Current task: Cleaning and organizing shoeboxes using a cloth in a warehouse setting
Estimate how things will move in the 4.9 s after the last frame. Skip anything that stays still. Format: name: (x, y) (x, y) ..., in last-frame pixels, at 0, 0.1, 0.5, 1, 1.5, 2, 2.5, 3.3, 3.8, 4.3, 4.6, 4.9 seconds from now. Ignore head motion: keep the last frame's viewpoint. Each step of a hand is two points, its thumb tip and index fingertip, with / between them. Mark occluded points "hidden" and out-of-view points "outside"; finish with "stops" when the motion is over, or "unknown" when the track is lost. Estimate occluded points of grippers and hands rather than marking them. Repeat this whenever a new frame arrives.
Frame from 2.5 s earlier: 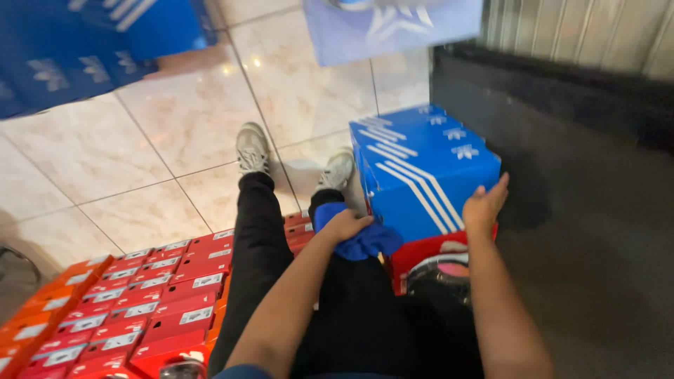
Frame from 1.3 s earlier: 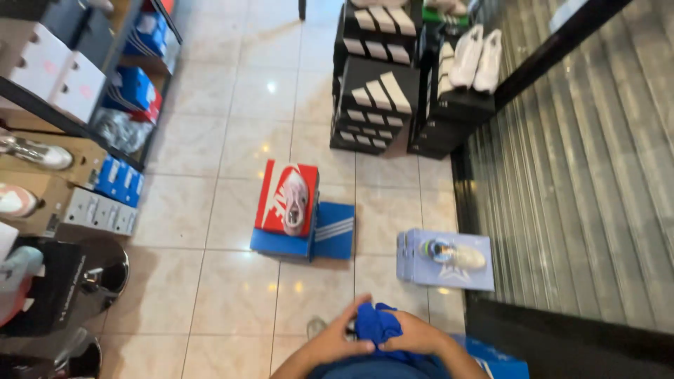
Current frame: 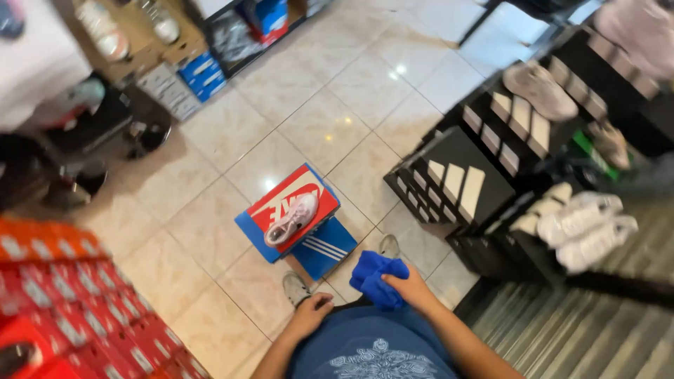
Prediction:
blue cloth: (377, 278) (355, 267) (301, 275) (269, 343) (245, 365) (212, 374) (192, 356) outside (215, 375) (241, 349) (225, 335) outside
blue Adidas shoebox: (324, 248) (324, 248) (324, 248) (324, 248) (324, 248) (209, 355) (221, 368) (204, 368) (202, 366) (201, 361) (199, 362) (205, 365)
left hand: (329, 306)/(330, 299) (302, 301)/(301, 295) (232, 350)/(230, 345) outside outside (192, 378)/outside (194, 378)/(189, 376) outside outside stops
right hand: (385, 279)/(383, 273) (362, 267)/(361, 261) (300, 273)/(306, 265) (266, 341)/(270, 332) (249, 371)/(245, 362) outside/(214, 374) (201, 365)/(195, 346) outside outside/(214, 377) (230, 346)/(239, 334) (222, 359)/(213, 345) (207, 361)/(199, 353)

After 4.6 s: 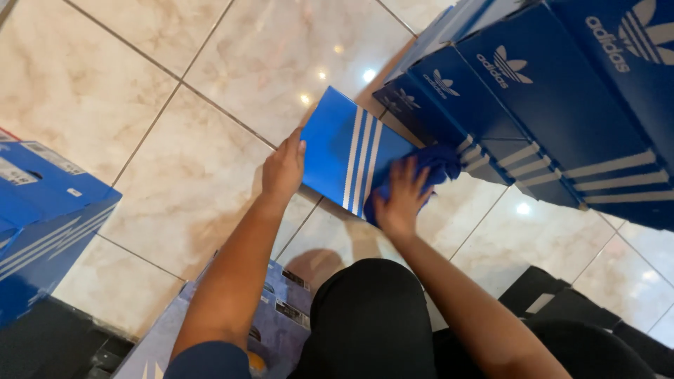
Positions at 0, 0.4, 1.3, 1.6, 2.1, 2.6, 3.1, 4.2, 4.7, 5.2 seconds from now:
blue cloth: (421, 177) (323, 152) (340, 111) (337, 126) (423, 192) (435, 244) (239, 216) (260, 238) (341, 264) (401, 322)
blue Adidas shoebox: (361, 160) (367, 181) (375, 182) (372, 189) (371, 186) (347, 195) (277, 224) (282, 226) (295, 233) (377, 226)
left hand: (304, 144)/(302, 128) (316, 166)/(311, 138) (360, 105)/(355, 101) (391, 170)/(386, 145) (339, 156)/(326, 136) (283, 137)/(299, 126) (133, 148)/(186, 132) (170, 171)/(204, 170) (187, 168)/(218, 163) (353, 184)/(341, 164)
right hand: (374, 193)/(393, 162) (374, 180)/(385, 155) (373, 216)/(403, 181) (380, 214)/(410, 180) (406, 208)/(439, 189) (428, 268)/(429, 224) (255, 301)/(241, 246) (273, 272)/(270, 242) (381, 288)/(364, 267) (409, 286)/(417, 279)

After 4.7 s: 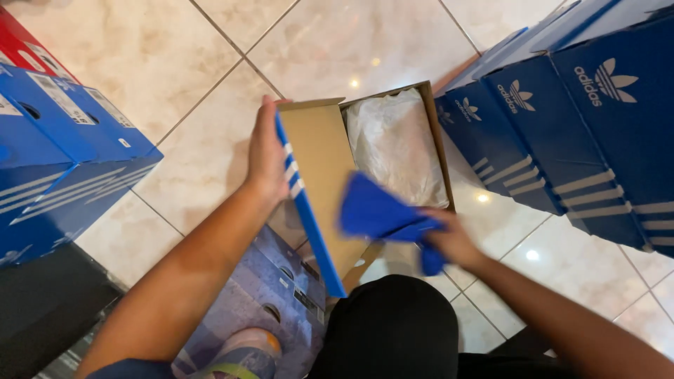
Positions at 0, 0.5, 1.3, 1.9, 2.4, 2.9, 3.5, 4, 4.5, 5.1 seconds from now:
blue cloth: (384, 219) (434, 280) (494, 327) outside (303, 261) (111, 175) (83, 183) (71, 157) (158, 58) hidden
blue Adidas shoebox: (358, 179) (417, 187) (398, 200) (359, 373) (220, 249) (98, 200) (76, 216) (79, 173) (43, 100) hidden
left hand: (269, 101)/(292, 101) (403, 143)/(391, 123) (315, 216)/(293, 182) outside (137, 361)/(142, 343) (56, 266)/(73, 269) (45, 250)/(44, 260) (51, 206)/(47, 214) (107, 153)/(100, 144) unknown
right hand: (422, 245)/(407, 223) (448, 246)/(451, 243) (494, 294)/(485, 264) outside/(457, 335) (234, 265)/(258, 215) (69, 194)/(101, 167) (52, 198)/(68, 171) (31, 166)/(47, 124) (110, 20)/(167, 24) unknown

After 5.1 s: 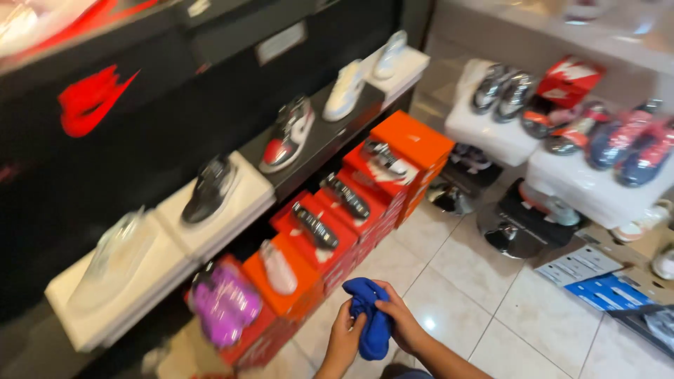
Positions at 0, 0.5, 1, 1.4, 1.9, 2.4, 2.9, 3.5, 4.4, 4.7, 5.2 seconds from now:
blue cloth: (370, 314) (458, 185) (501, 156) (523, 134) (526, 93) (520, 64) (526, 71) (576, 84) outside outside outside
small red Nike shoebox: (569, 83) (569, 83) (569, 83) (569, 83) (489, 60) (499, 57) (509, 72) (566, 90) (668, 128) outside outside
left hand: (367, 319)/(361, 299) (437, 196)/(437, 185) (488, 153)/(487, 155) (506, 121)/(505, 124) (475, 67)/(460, 80) (476, 75)/(463, 74) (498, 85)/(489, 81) (547, 103)/(570, 94) outside outside outside
right hand: (380, 304)/(370, 286) (460, 199)/(450, 192) (504, 162)/(497, 166) (526, 140)/(519, 143) (538, 94)/(533, 95) (511, 72)/(525, 63) (509, 75)/(529, 67) (570, 82)/(574, 93) outside (664, 98)/outside (662, 133)/outside

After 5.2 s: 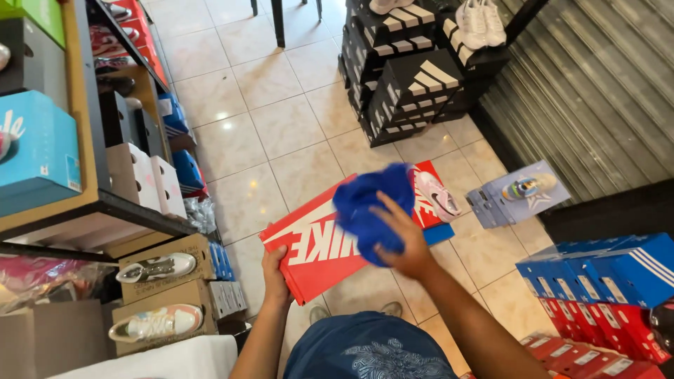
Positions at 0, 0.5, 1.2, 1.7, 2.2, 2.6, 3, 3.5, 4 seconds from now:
blue cloth: (372, 211) (433, 197) (421, 240) (570, 244) outside outside (671, 245) outside outside
small red Nike shoebox: (319, 242) (363, 191) (399, 190) (532, 236) (660, 194) outside outside outside outside
left hand: (282, 244)/(279, 233) (319, 208)/(328, 206) (351, 205)/(351, 203) (470, 244)/(465, 233) (615, 185)/(590, 193) outside/(666, 189) outside outside outside
right hand: (377, 257)/(371, 216) (415, 214)/(438, 199) (414, 236)/(423, 229) (568, 255)/(547, 242) (670, 273)/outside (658, 256)/outside (661, 262)/outside outside outside

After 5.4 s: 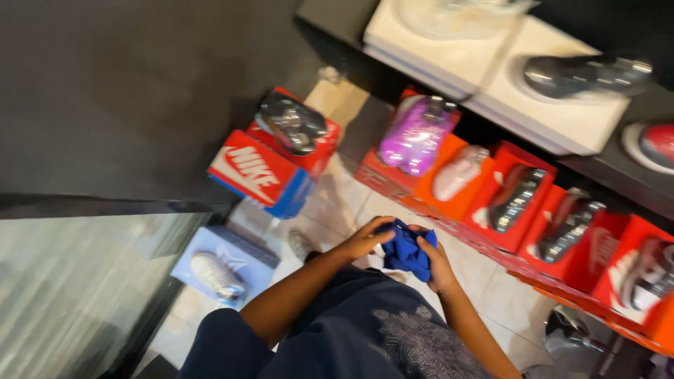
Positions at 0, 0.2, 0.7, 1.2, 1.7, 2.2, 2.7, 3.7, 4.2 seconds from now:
blue cloth: (408, 249) (413, 258) outside outside outside hidden hidden outside outside
left hand: (389, 230)/(389, 219) (420, 241)/(422, 233) outside outside outside outside outside unknown
right hand: (418, 236)/(411, 224) (431, 250)/(432, 236) outside outside outside unknown

